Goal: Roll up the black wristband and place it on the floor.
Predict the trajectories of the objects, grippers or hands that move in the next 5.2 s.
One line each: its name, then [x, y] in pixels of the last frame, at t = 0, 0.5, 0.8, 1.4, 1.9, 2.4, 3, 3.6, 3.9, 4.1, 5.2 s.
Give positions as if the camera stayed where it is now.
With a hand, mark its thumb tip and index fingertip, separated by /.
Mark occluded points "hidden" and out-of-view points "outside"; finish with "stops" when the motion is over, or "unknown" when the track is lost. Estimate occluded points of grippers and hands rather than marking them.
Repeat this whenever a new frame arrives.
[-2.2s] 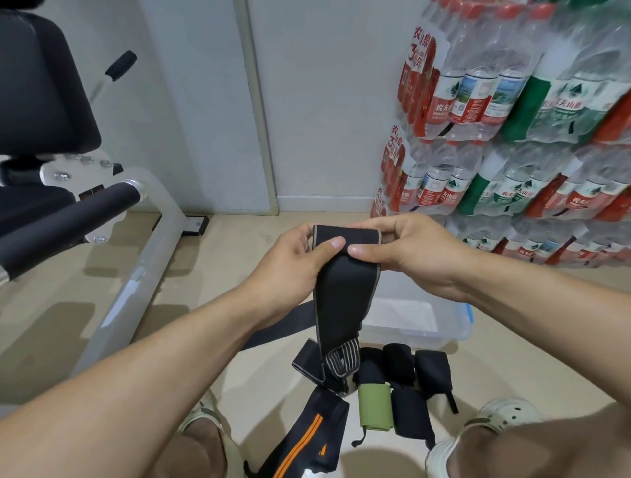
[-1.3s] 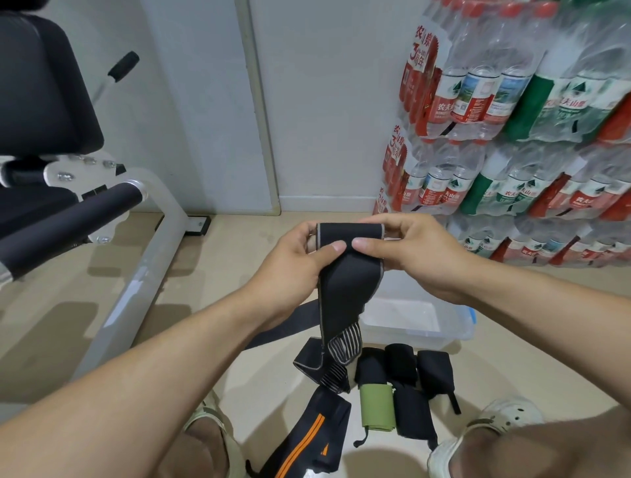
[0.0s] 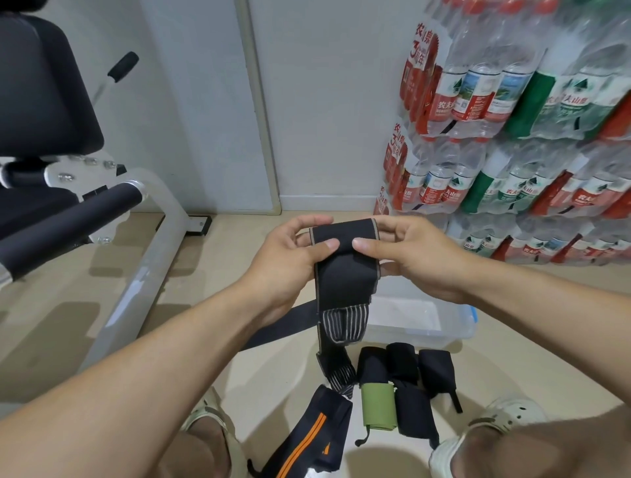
black wristband with grey stripes: [345, 286] [347, 287] [348, 283] [345, 281] [348, 283] [347, 289] [355, 276] [342, 281] [350, 272] [348, 277] [345, 275]
left hand: [335, 241]/[334, 220] [335, 239]/[340, 231] [341, 250]/[339, 230] [342, 241]/[338, 234] [341, 254]/[336, 231] [332, 238]/[347, 243] [347, 240]/[348, 236] [348, 267]/[342, 231] [344, 261]/[343, 233] [338, 255]/[351, 236] [341, 245]/[346, 237]
right hand: [356, 246]/[344, 227] [356, 251]/[351, 228] [358, 245]/[348, 230] [356, 245]/[351, 227] [355, 247]/[345, 232] [350, 263]/[342, 233] [358, 248]/[350, 221] [359, 238]/[345, 236] [360, 250]/[353, 219] [360, 244]/[354, 210] [353, 253]/[350, 225]

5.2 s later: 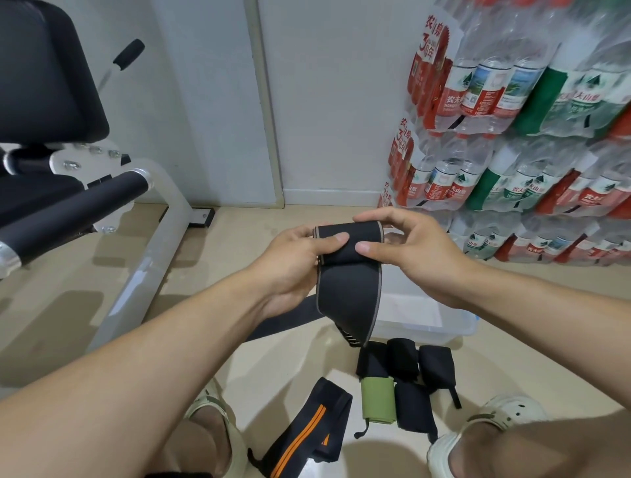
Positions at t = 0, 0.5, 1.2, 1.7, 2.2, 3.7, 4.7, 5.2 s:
black wristband with grey stripes: [350, 268] [351, 269] [346, 268] [342, 264] [352, 261] [339, 249] [360, 277] [399, 306]
left hand: [347, 238]/[351, 231] [346, 229]/[358, 236] [340, 229]/[359, 238] [341, 238]/[335, 225] [345, 228]/[362, 234] [347, 244]/[342, 234] [365, 260]/[362, 263] [392, 284]/[385, 292]
right hand: [359, 246]/[356, 218] [358, 251]/[359, 216] [360, 247]/[356, 223] [347, 238]/[362, 200] [363, 254]/[365, 220] [356, 257]/[347, 220] [371, 277]/[356, 259] [392, 283]/[389, 282]

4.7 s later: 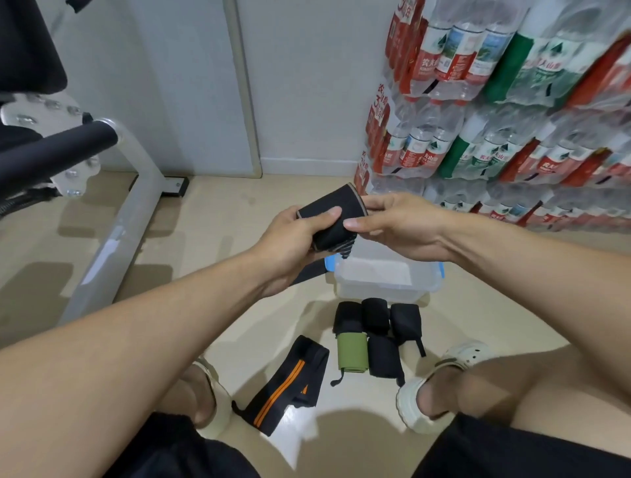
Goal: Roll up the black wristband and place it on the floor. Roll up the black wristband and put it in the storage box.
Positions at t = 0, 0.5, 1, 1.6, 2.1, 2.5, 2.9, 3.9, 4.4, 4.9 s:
black wristband with grey stripes: [333, 217] [367, 240] [420, 316] [412, 359] [410, 360] [410, 354] stops
black wristband with orange stripes: [286, 384] [286, 384] [286, 384] [286, 384] [286, 384] [286, 384] [286, 384] [259, 269] [215, 260] [232, 245]
plain black wristband: [309, 272] [309, 272] [309, 272] [309, 272] [309, 272] [309, 272] [309, 272] [309, 272] [309, 272] [256, 271]
left hand: [340, 213]/[337, 218] [365, 237]/[359, 247] [402, 307]/[394, 272] [377, 305]/[372, 279] [377, 308]/[370, 281] [368, 303]/[362, 275] [336, 300]/[332, 270] [246, 261]/[237, 283] [211, 227]/[173, 199] [218, 228]/[205, 191]
right hand: [346, 229]/[332, 214] [365, 236]/[363, 236] [416, 312]/[423, 306] [414, 356]/[414, 355] [420, 354]/[417, 358] [412, 324]/[414, 320] [319, 346]/[305, 327] [261, 265]/[273, 250] [230, 271]/[230, 265] [278, 284]/[277, 271]

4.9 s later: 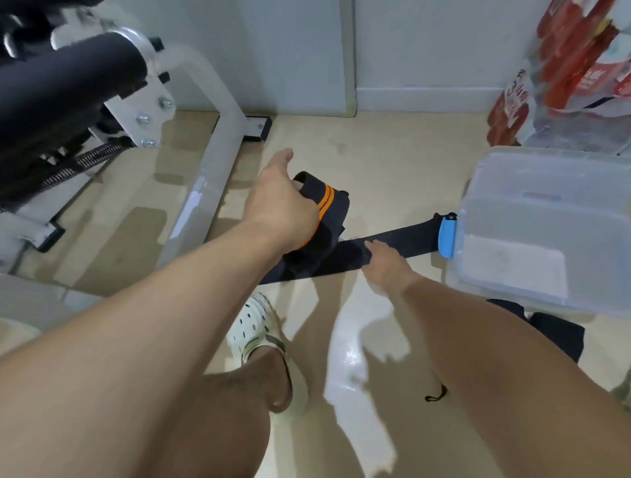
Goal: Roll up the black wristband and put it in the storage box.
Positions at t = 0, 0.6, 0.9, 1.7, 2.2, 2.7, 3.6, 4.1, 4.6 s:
black wristband with orange stripes: [317, 219] [336, 221] [348, 227] [358, 185] [421, 261] [469, 222] [419, 201] [443, 206] [402, 238]
plain black wristband: [345, 255] [328, 291] [343, 298] [390, 259] [511, 300] [532, 289] [494, 354] [467, 321] [487, 323]
left hand: [301, 205]/[286, 146] [323, 202]/[313, 142] [338, 208]/[329, 145] [356, 187]/[271, 35] [443, 234]/outside [444, 302]/[453, 271] [419, 108]/[368, 132] [432, 170]/[370, 109] [476, 215]/[421, 121]
right hand: [368, 264]/[368, 244] [363, 310]/[351, 287] [404, 322]/[409, 298] [425, 236]/[427, 230] [547, 177]/[504, 210] outside [467, 241]/[454, 249] [490, 204]/[463, 230] [471, 226]/[477, 197]

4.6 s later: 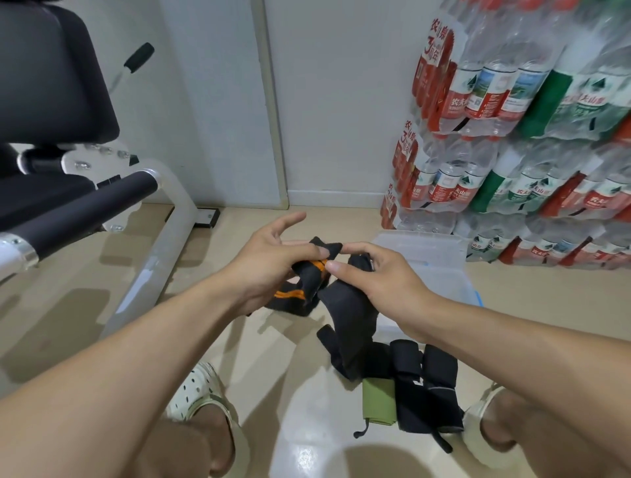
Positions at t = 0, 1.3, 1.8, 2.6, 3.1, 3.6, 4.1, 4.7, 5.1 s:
black wristband with orange stripes: [306, 278] [308, 236] [302, 238] [280, 239] [304, 268] [314, 241] [277, 231] [284, 254] [328, 255]
plain black wristband: [350, 317] [336, 291] [336, 290] [318, 286] [361, 295] [351, 289] [316, 270] [356, 295] [336, 325]
left hand: [329, 257]/[308, 215] [328, 262]/[279, 202] [311, 242]/[275, 202] [294, 226]/[246, 211] [302, 235]/[274, 201] [344, 243]/[284, 206] [291, 229]/[245, 222] [274, 216]/[236, 185] [336, 246]/[322, 203]
right hand: [328, 262]/[333, 250] [362, 233]/[355, 235] [353, 250]/[354, 249] [330, 320]/[332, 324] [351, 251]/[348, 251] [365, 223]/[369, 220] [329, 296]/[340, 295] [351, 296]/[332, 270] [359, 282]/[340, 262]

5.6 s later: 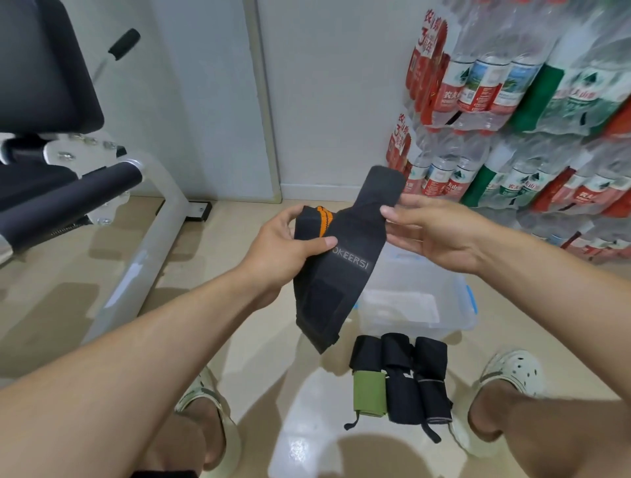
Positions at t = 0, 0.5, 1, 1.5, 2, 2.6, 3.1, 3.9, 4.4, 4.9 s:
black wristband with orange stripes: [314, 225] [311, 228] [325, 251] [298, 252] [299, 259] [281, 242] [304, 210] [306, 239] [319, 244] [327, 255]
plain black wristband: [340, 268] [381, 283] [352, 301] [412, 296] [359, 314] [340, 313] [327, 311] [313, 334] [298, 382] [290, 399]
left hand: [334, 243]/[318, 213] [295, 203]/[302, 193] [330, 241]/[334, 242] [290, 227]/[293, 231] [274, 212]/[285, 215] [255, 222]/[251, 200] [299, 222]/[289, 197] [299, 200]/[309, 209] [309, 256]/[326, 247] [317, 242]/[315, 230]
right hand: [379, 214]/[374, 201] [350, 229]/[356, 239] [343, 206]/[341, 221] [358, 231]/[386, 247] [329, 235]/[321, 237] [334, 229]/[330, 231] [318, 233]/[322, 239] [314, 285]/[305, 275] [347, 202]/[328, 211] [345, 226]/[338, 228]

